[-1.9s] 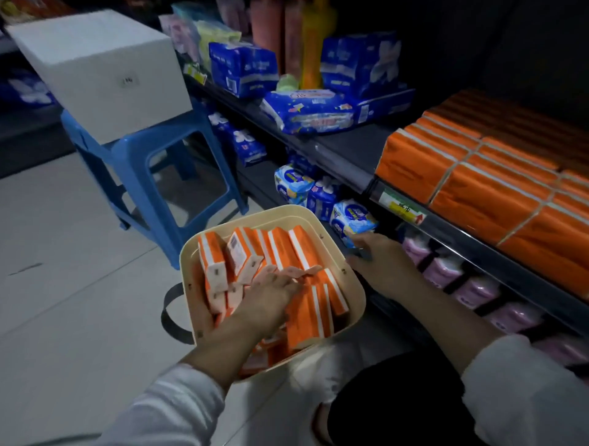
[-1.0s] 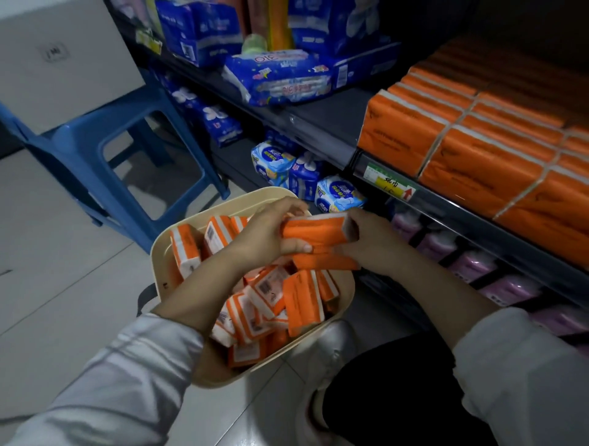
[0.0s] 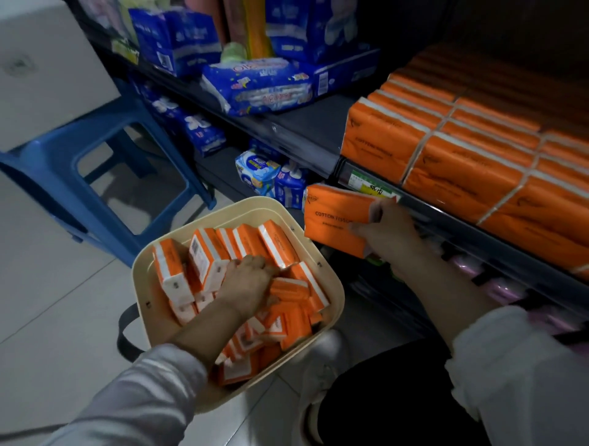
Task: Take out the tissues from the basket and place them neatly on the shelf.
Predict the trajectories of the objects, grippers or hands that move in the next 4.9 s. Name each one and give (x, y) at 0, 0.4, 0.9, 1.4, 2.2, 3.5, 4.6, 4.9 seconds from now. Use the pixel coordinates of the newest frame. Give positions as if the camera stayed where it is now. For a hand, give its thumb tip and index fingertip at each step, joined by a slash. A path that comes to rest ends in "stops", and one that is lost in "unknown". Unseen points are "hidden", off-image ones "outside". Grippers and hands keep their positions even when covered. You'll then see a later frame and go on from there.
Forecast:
orange tissue pack: (341, 219) (377, 210) outside outside outside outside stops
orange tissue pack: (283, 291) (283, 254) (452, 231) outside outside outside outside outside
left hand: (277, 293)/(279, 264) (281, 247)/(263, 240) (438, 217)/(416, 207) outside outside outside outside outside
right hand: (350, 220)/(370, 218) (379, 215)/(416, 224) outside outside outside outside outside outside

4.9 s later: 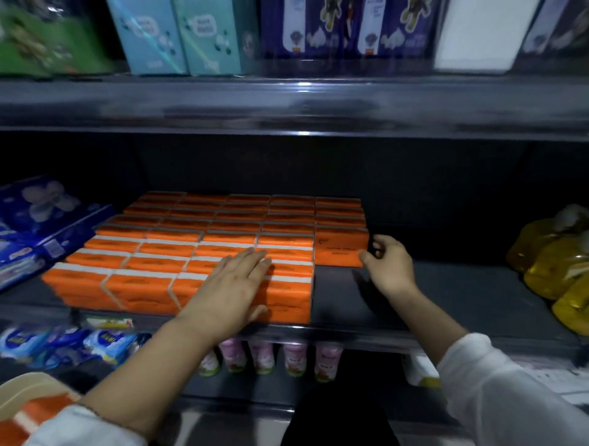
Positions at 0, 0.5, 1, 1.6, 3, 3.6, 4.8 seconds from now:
orange tissue pack: outside outside outside outside outside (34, 381) outside
left hand: (263, 316)/(268, 259) outside outside outside outside outside outside
right hand: (361, 249)/(374, 234) (123, 337)/(131, 309) outside (17, 421)/(34, 393) outside/(6, 410) (31, 388)/(51, 367) (8, 407)/(32, 373)

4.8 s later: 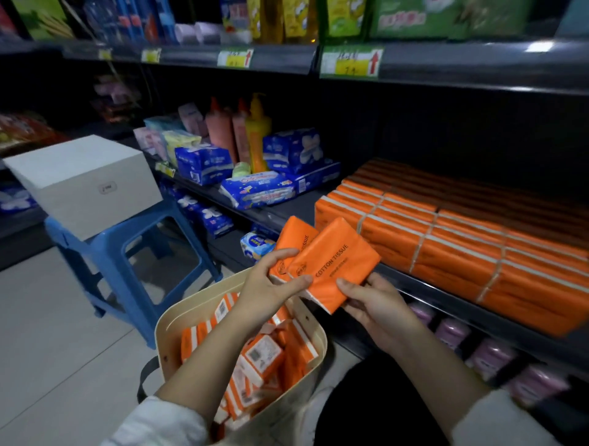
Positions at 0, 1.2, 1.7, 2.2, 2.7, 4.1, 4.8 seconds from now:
orange tissue pack: (335, 264) outside outside outside outside outside hidden
orange tissue pack: (293, 245) (546, 269) (530, 263) (530, 263) outside outside outside
left hand: (313, 279)/(301, 253) (540, 272)/(535, 224) (521, 263)/(526, 231) (521, 266)/(516, 230) outside (489, 294)/(520, 268) (303, 303)/(298, 280)
right hand: (334, 279)/(335, 265) outside outside outside outside outside (455, 269)/(464, 255)

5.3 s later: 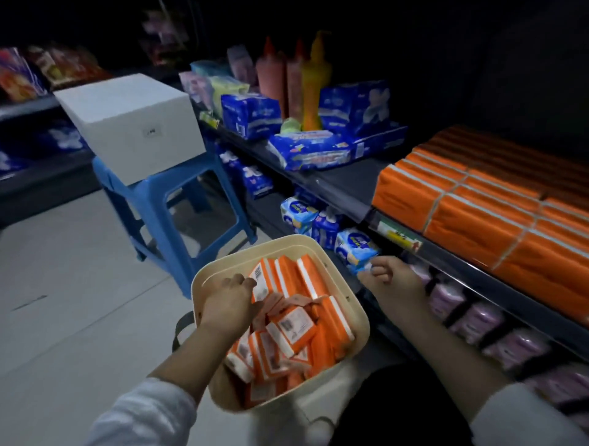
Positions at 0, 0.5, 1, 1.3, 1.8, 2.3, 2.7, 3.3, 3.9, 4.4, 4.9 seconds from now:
orange tissue pack: (288, 278) (287, 271) (285, 273) (324, 278) (361, 263) (359, 257) (362, 246) (550, 248) outside outside outside
orange tissue pack: (311, 276) (311, 276) (311, 276) (314, 278) (318, 282) (311, 274) (327, 267) (416, 249) (559, 290) outside outside
left hand: (265, 293)/(256, 276) (304, 277)/(290, 296) (277, 289)/(278, 295) (313, 295)/(312, 308) (310, 275)/(323, 258) (308, 270)/(297, 264) (321, 252)/(328, 264) (391, 268)/(418, 240) (583, 315)/(455, 236) outside outside
right hand: (357, 274)/(365, 263) (342, 284)/(349, 278) (335, 283)/(343, 279) (331, 290)/(332, 285) (366, 271)/(376, 268) (365, 264)/(373, 263) (367, 260)/(364, 260) (524, 261)/(487, 257) outside outside outside

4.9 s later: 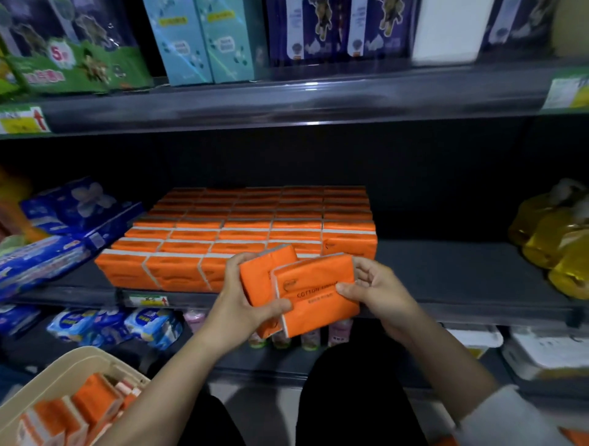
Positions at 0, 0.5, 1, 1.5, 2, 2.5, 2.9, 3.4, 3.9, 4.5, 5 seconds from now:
orange tissue pack: (316, 293) (366, 261) (350, 264) (342, 265) (341, 258) (341, 258) (341, 258) (341, 258) (341, 258) hidden hidden
orange tissue pack: (262, 280) (248, 287) (257, 293) (273, 302) (316, 298) (368, 271) (352, 264) (353, 274) stops
left hand: (285, 301)/(258, 257) (231, 269)/(224, 260) (238, 276)/(229, 265) (268, 279)/(250, 254) (313, 303)/(298, 256) (293, 281)/(295, 249) (292, 271)/(295, 246) (304, 283)/(301, 250) (298, 296)/(304, 265) outside outside
right hand: (330, 288)/(332, 261) (379, 264)/(388, 248) (365, 267)/(378, 254) (351, 252)/(365, 228) (323, 301)/(323, 270) (385, 274)/(392, 258) (372, 265)/(379, 252) (367, 280)/(388, 254) (369, 285)/(361, 261) (139, 361)/(131, 332) (79, 406)/(93, 385)

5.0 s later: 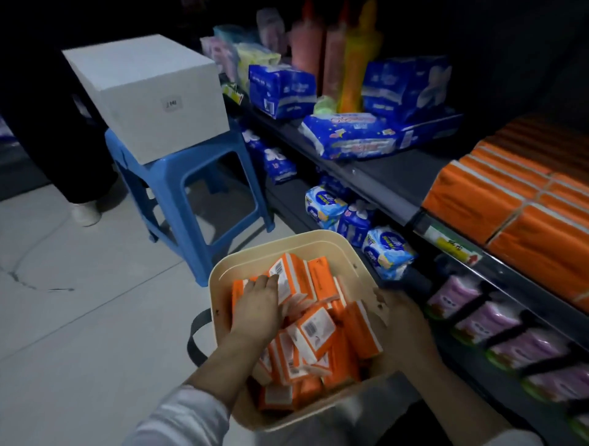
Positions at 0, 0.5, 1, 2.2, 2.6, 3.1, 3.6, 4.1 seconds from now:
orange tissue pack: (288, 280) (282, 271) (321, 281) (391, 293) (407, 279) (503, 317) outside hidden
orange tissue pack: hidden hidden (290, 271) (294, 280) (352, 276) (452, 266) outside outside
left hand: (291, 294)/(276, 267) (300, 289)/(281, 284) (299, 292)/(306, 282) (305, 286)/(292, 291) (339, 292)/(335, 250) (479, 326)/(454, 269) outside unknown
right hand: (365, 308)/(371, 292) (364, 307)/(376, 287) (353, 292)/(363, 289) (398, 286)/(407, 281) (416, 281)/(415, 273) (520, 328)/(517, 308) outside unknown

